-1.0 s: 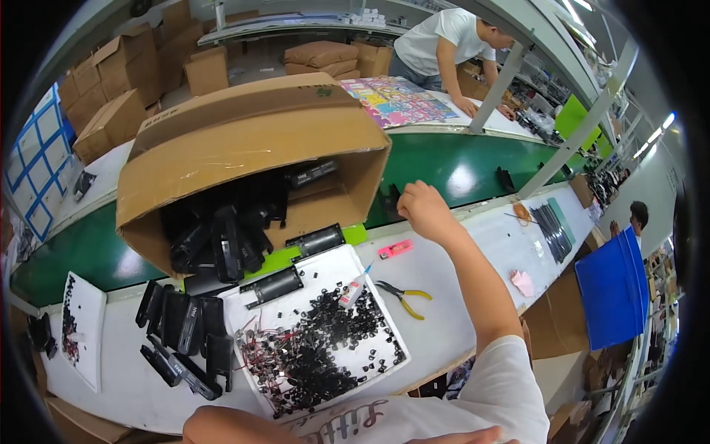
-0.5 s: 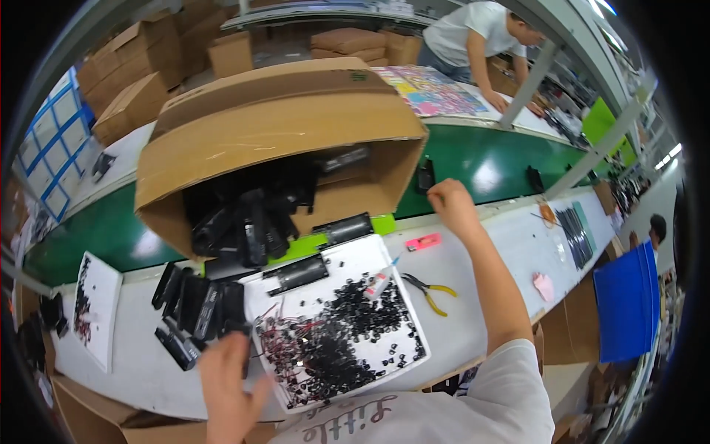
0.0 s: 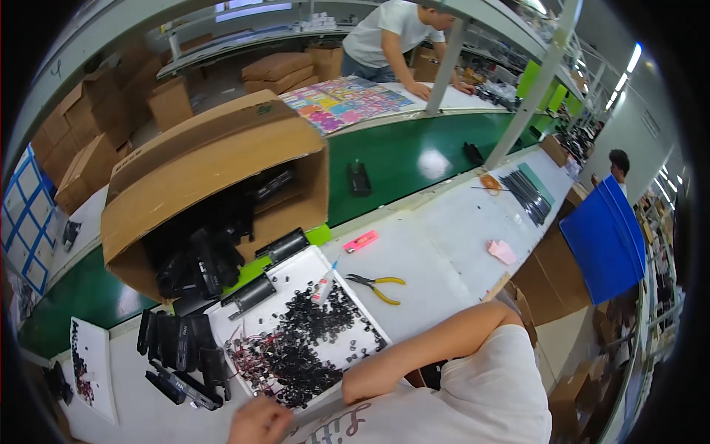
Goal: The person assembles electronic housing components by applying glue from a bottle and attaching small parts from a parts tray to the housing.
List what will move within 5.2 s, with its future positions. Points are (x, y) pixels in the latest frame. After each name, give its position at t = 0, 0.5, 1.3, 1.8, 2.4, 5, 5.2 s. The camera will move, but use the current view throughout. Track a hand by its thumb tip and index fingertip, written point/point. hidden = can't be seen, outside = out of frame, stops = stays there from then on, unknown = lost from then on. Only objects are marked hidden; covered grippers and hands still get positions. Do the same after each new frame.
left hand: (282, 421)/(280, 408) outside (299, 420)/(297, 421) (288, 435)/(286, 434) outside (155, 351)/(142, 346) (156, 343)/(138, 335)
right hand: (367, 412)/(363, 401) (381, 430)/(370, 427) (351, 400)/(351, 395) (355, 416)/(356, 407) (364, 412)/(366, 402) (558, 429)/outside (512, 403)/(499, 416)

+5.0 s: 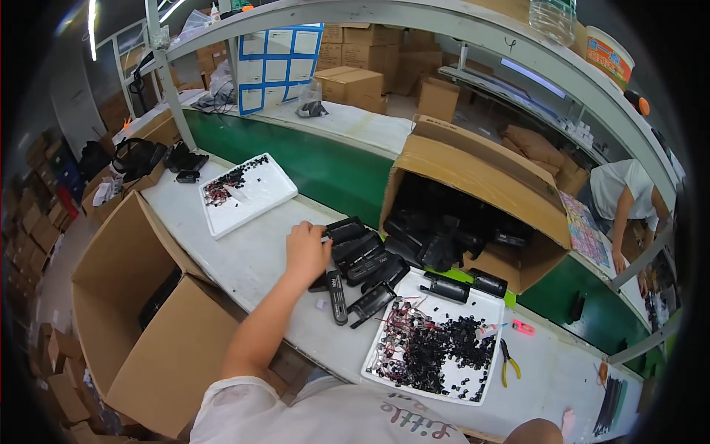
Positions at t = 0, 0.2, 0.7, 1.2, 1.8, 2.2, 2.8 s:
black plastic housing: (342, 228) (341, 228) (329, 224) (333, 254) (382, 303) (415, 335) (456, 334)
left hand: (330, 244)/(324, 230) (329, 241)/(319, 221) (316, 232)/(312, 212) (310, 228)/(310, 207) (402, 303)/(411, 315) (400, 304)/(414, 318) (439, 345)/(441, 314)

